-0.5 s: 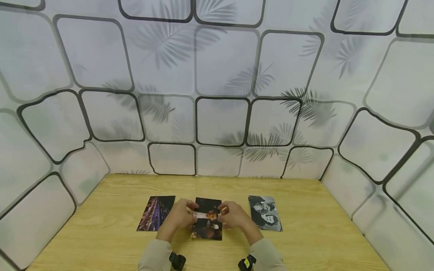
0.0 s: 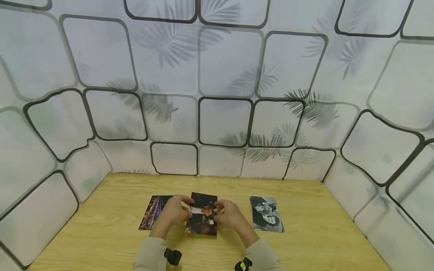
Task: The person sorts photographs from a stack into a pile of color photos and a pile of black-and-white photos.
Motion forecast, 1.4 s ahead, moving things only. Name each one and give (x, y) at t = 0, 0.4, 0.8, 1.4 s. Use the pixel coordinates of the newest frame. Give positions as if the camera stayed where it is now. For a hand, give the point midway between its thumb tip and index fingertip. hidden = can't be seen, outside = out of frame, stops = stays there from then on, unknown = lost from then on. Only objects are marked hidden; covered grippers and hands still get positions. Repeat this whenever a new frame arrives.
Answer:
color portrait photograph: (202, 214) (193, 211) (183, 208) hidden
left hand: (193, 209) (184, 205) (174, 203) unknown
right hand: (213, 211) (205, 207) (195, 205) unknown

